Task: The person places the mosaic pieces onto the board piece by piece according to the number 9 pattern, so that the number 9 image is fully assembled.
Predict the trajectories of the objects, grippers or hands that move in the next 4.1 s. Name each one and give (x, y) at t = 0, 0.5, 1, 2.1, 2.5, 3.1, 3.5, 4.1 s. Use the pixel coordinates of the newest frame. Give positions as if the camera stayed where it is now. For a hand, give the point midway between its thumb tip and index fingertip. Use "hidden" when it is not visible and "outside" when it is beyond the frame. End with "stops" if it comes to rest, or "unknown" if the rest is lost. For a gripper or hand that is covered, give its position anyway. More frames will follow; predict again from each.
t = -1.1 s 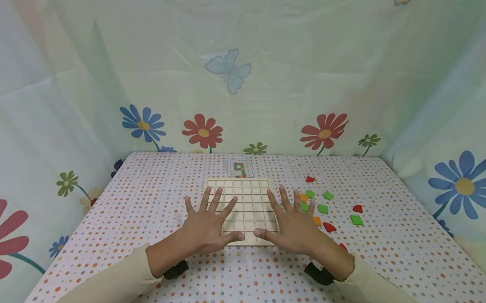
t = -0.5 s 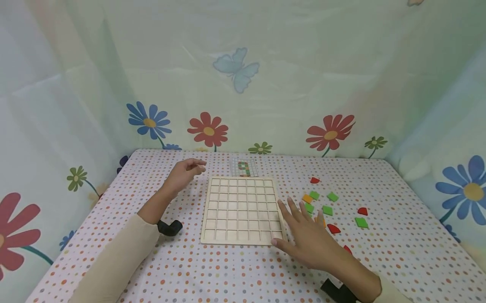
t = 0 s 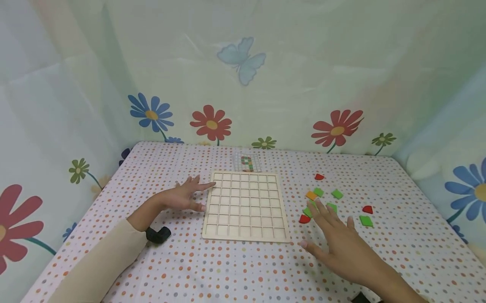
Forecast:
red quarter-circle mosaic piece: (319, 177) (319, 177) (319, 177) (318, 177) (318, 176) (310, 173) (309, 173) (310, 178)
right hand: (313, 222) (334, 214) (361, 211) (330, 178) (334, 179) (332, 177) (324, 175) (323, 176)

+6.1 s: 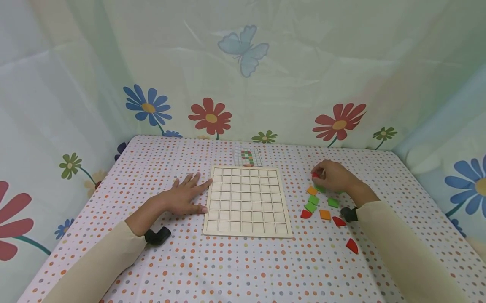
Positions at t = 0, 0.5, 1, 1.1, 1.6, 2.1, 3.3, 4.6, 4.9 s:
red quarter-circle mosaic piece: (314, 175) (309, 167) (280, 160) (277, 162) (269, 172) (263, 173) (255, 178) stops
right hand: (324, 177) (318, 171) (289, 163) (286, 164) (276, 174) (272, 178) (268, 178) (270, 183) (279, 181)

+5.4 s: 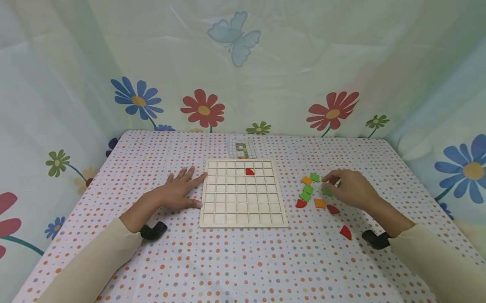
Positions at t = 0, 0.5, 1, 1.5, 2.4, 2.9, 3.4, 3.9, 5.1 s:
green square mosaic piece: (326, 191) (326, 191) (325, 191) (320, 185) (287, 179) (255, 173) (244, 172) stops
right hand: (334, 185) (341, 193) (341, 194) (335, 189) (301, 181) (269, 176) (257, 173) (253, 173) (266, 174)

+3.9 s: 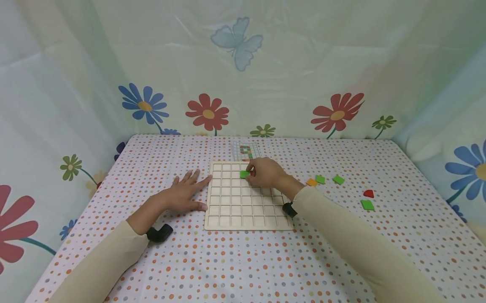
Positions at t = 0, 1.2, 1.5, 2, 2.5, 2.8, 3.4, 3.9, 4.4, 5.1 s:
red quarter-circle mosaic piece: (338, 212) (338, 212) (338, 212) (338, 212) (338, 212) (338, 212) (332, 213) (329, 210) stops
right hand: (257, 176) (270, 176) (299, 183) (372, 195) unknown

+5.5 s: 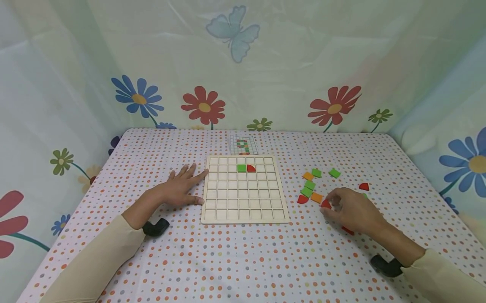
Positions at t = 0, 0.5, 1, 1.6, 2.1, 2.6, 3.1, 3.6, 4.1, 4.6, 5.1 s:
red quarter-circle mosaic piece: (326, 205) (321, 198) (298, 186) (240, 168) (232, 167) stops
right hand: (336, 207) (331, 199) (308, 187) (251, 170) (243, 170) (244, 169) (256, 159) (305, 182) (318, 194) (324, 191) (322, 186)

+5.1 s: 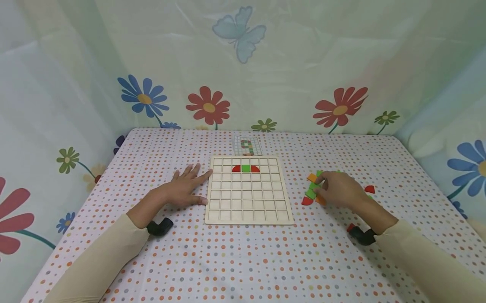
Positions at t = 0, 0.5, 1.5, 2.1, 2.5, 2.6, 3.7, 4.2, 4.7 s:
green square mosaic piece: (314, 187) (314, 186) (258, 176) stops
orange square mosaic piece: (312, 178) (312, 178) hidden hidden hidden hidden (312, 177) (285, 178) (255, 185)
right hand: (327, 188) (328, 190) (270, 178) (269, 177) (289, 175) (300, 176) (328, 180) (299, 182) (269, 187)

